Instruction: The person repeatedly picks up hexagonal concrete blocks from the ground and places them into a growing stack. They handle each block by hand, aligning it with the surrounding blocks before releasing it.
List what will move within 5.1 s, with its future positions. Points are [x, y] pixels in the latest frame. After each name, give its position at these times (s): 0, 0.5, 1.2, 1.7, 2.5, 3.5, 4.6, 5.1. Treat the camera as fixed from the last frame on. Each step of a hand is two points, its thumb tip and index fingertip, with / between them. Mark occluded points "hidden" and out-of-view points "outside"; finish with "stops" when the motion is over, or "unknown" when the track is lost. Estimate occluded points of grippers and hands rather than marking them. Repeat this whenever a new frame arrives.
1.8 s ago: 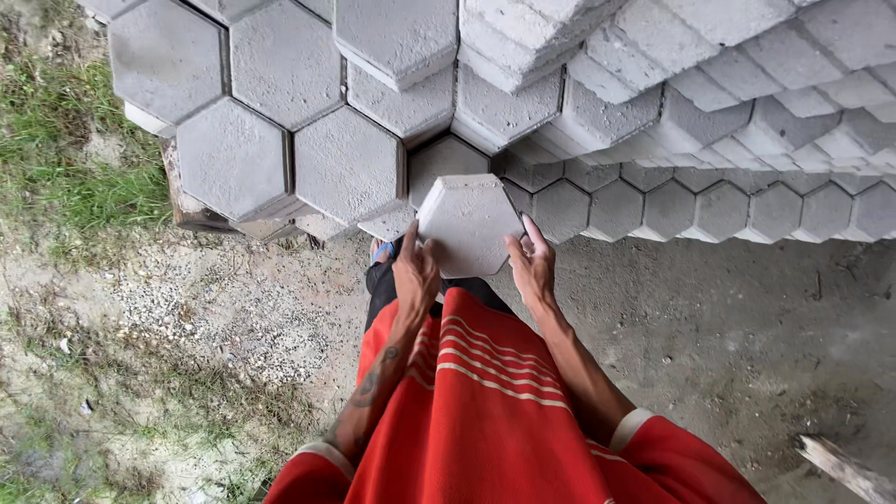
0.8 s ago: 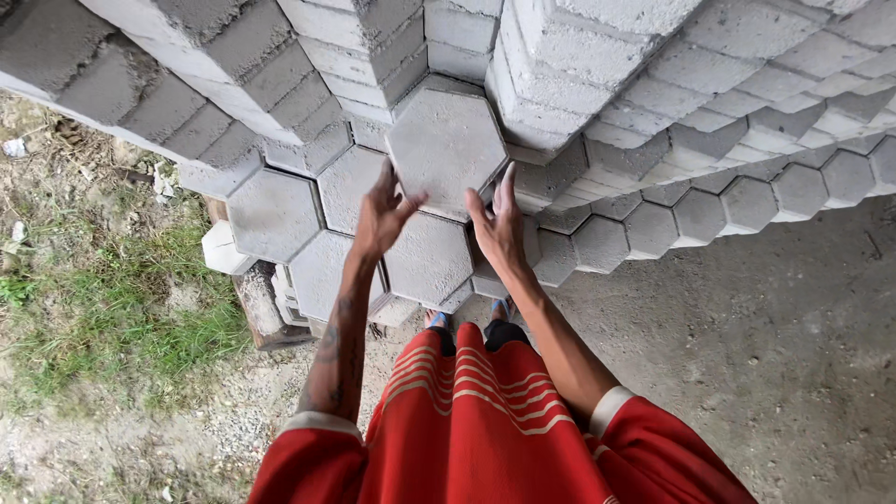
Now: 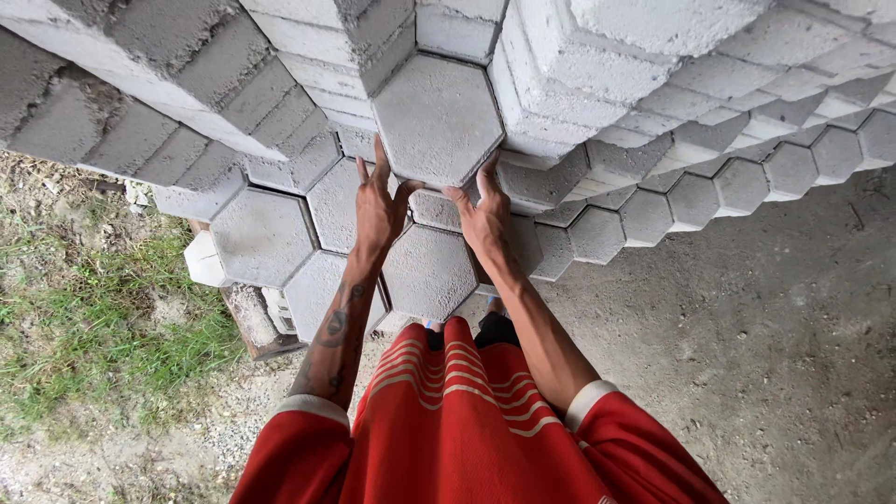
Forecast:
gray hexagonal concrete block: [503, 251] [503, 251] [503, 251] [503, 254] [516, 266] [536, 260] [453, 133] [436, 85]
left hand: [425, 184]/[376, 141] [435, 201]/[393, 175] [520, 295]/[515, 291] [487, 283]/[474, 277] [488, 291]/[476, 293] [487, 276]/[456, 254] [437, 200]/[383, 145] [419, 158]/[366, 95]
right hand: [449, 193]/[489, 163] [474, 200]/[494, 162] [562, 248]/[562, 244] [522, 238]/[526, 235] [531, 251]/[533, 234] [573, 262]/[581, 227] [465, 204]/[514, 163] [446, 161]/[500, 125]

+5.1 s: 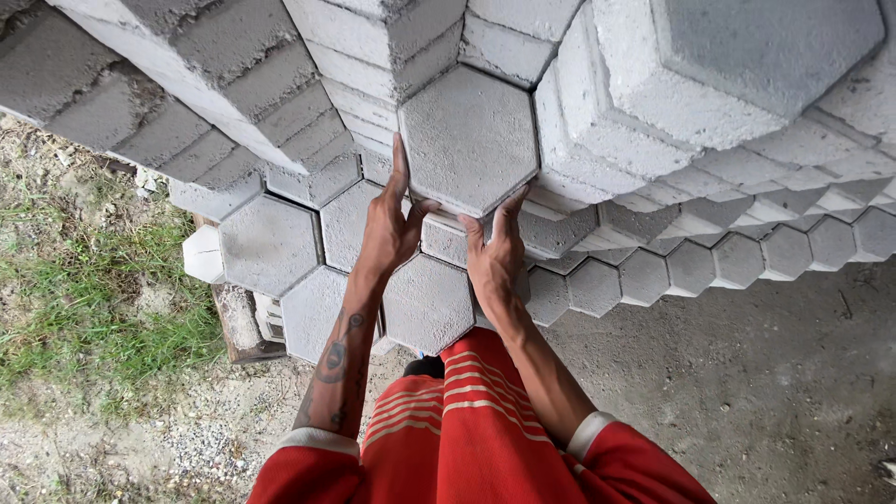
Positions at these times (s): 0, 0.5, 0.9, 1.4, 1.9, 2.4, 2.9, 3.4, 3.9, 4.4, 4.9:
gray hexagonal concrete block: [469, 140] [471, 171] stops
gray hexagonal concrete block: [509, 302] [509, 302] [509, 302] [496, 284] [499, 295] [501, 293] [508, 300] [537, 352] [522, 310] [489, 209] [486, 220]
left hand: [440, 203]/[400, 137] [441, 225]/[405, 187] [487, 358]/[491, 348] [486, 334]/[487, 325] [482, 324]/[476, 319] [477, 324]/[471, 319] [489, 309]/[474, 307] [502, 371]/[489, 360] [444, 299]/[434, 271] [414, 175]/[412, 212] [487, 310]/[401, 241]
right hand: [466, 210]/[523, 183] [509, 239]/[517, 213] [551, 326]/[552, 318] [518, 276]/[517, 280] [539, 273]/[537, 296] [526, 278]/[529, 271] [526, 298]/[531, 294] [561, 351]/[562, 355] [564, 309]/[558, 316] [540, 253]/[558, 218] [524, 275]/[569, 230]

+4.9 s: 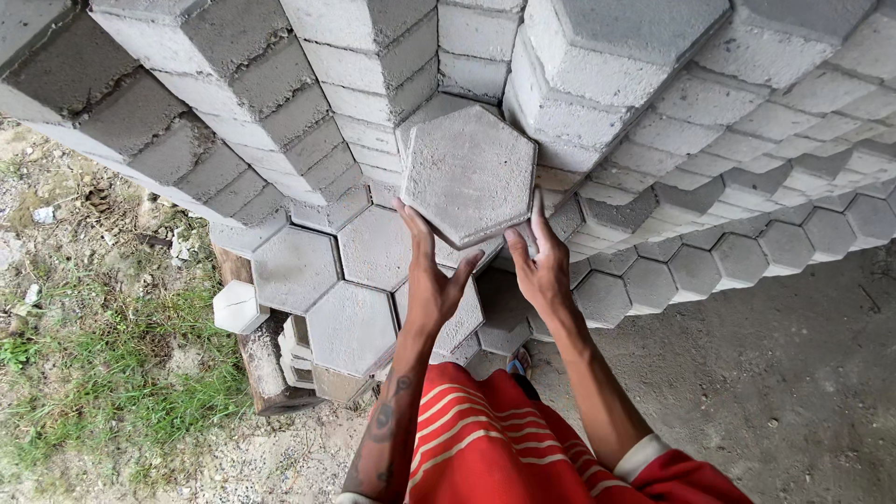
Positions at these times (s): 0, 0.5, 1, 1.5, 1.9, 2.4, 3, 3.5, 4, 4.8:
gray hexagonal concrete block: [469, 174] [464, 149] [452, 101] [467, 111] stops
gray hexagonal concrete block: [501, 301] [501, 301] [501, 301] [501, 301] [501, 301] [501, 301] [506, 312] [508, 313] [510, 317] [547, 302]
left hand: [481, 255]/[404, 202] [447, 214]/[402, 162] [433, 172]/[392, 114] [443, 203]/[403, 173] [526, 331]/[529, 322] [517, 358]/[512, 360] [494, 331]/[485, 332] [491, 341]/[480, 342] [500, 331]/[485, 323] [506, 327]/[489, 304]
right hand: [511, 229]/[543, 188] [476, 221]/[525, 185] [459, 178]/[509, 149] [489, 206]/[510, 170] [550, 305]/[544, 313] [550, 299]/[549, 301] [529, 307]/[536, 317] [520, 303]/[522, 288] [528, 307]/[532, 297] [587, 307]/[593, 273]

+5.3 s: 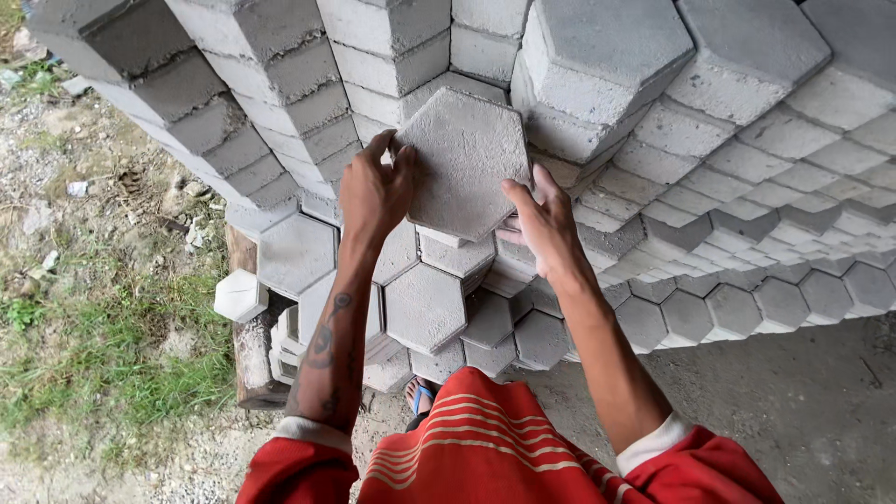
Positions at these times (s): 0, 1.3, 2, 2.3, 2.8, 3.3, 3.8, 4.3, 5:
gray hexagonal concrete block: [459, 164] [464, 104] [460, 93] [460, 103] stops
gray hexagonal concrete block: [486, 319] [486, 319] [486, 319] [486, 319] [486, 319] [486, 319] [490, 334] [490, 343] [500, 358]
left hand: [415, 152]/[404, 134] [441, 165]/[392, 92] [441, 148]/[391, 78] [436, 198]/[400, 162] [507, 380]/[499, 376] [499, 376]/[497, 378] [478, 365]/[472, 376] [482, 363]/[463, 361] [485, 376]/[472, 360]
right hand: [506, 179]/[537, 165] [463, 177]/[512, 145] [459, 168]/[503, 136] [501, 223]/[507, 195] [545, 364]/[547, 364] [519, 324]/[523, 326] [506, 343]/[515, 350] [499, 327]/[503, 321] [518, 366]/[526, 357]

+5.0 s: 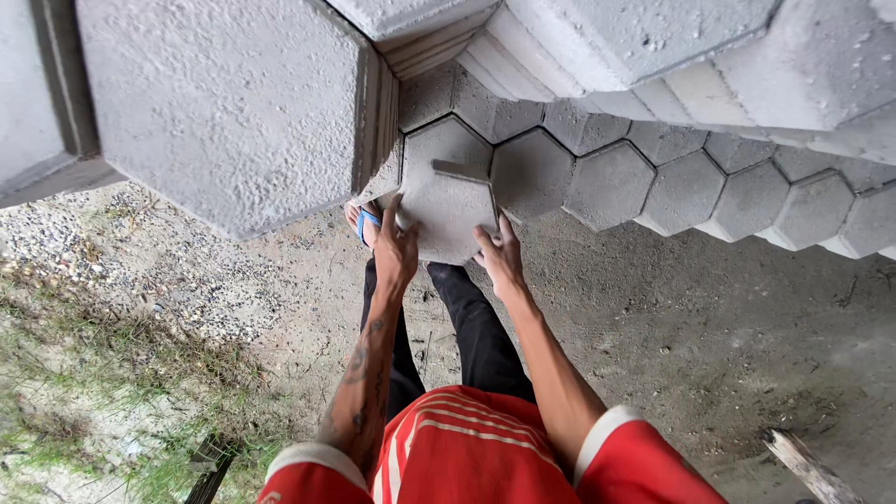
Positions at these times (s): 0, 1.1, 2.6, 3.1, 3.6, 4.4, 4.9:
gray hexagonal concrete block: [224, 101] [224, 101] [224, 101] [224, 101] [224, 101] [214, 174] [235, 186]

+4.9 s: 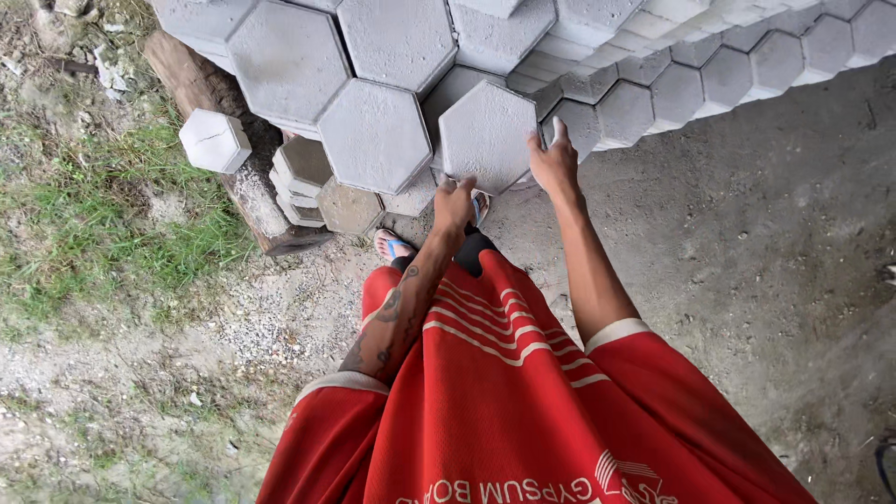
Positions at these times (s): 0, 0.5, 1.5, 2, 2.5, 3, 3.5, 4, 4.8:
gray hexagonal concrete block: [489, 136] [489, 135] [382, 18] outside outside outside stops
gray hexagonal concrete block: [451, 95] [451, 95] [451, 95] [451, 95] [451, 95] [451, 95] [451, 95] [485, 125] [508, 144]
left hand: [473, 175]/[454, 178] [480, 171]/[440, 161] [344, 18]/outside [341, 20]/[342, 46] outside [360, 23]/[331, 11] [464, 186]/[467, 186] [456, 163]/[436, 162] [480, 176]/[450, 172]
right hand: [534, 136]/[556, 121] [518, 115]/[523, 94] [425, 32]/[458, 21] [415, 34]/[422, 36] [408, 2]/[416, 6] [427, 31]/[432, 27] [501, 96]/[513, 98] [519, 139]/[541, 127] [526, 145]/[530, 115]

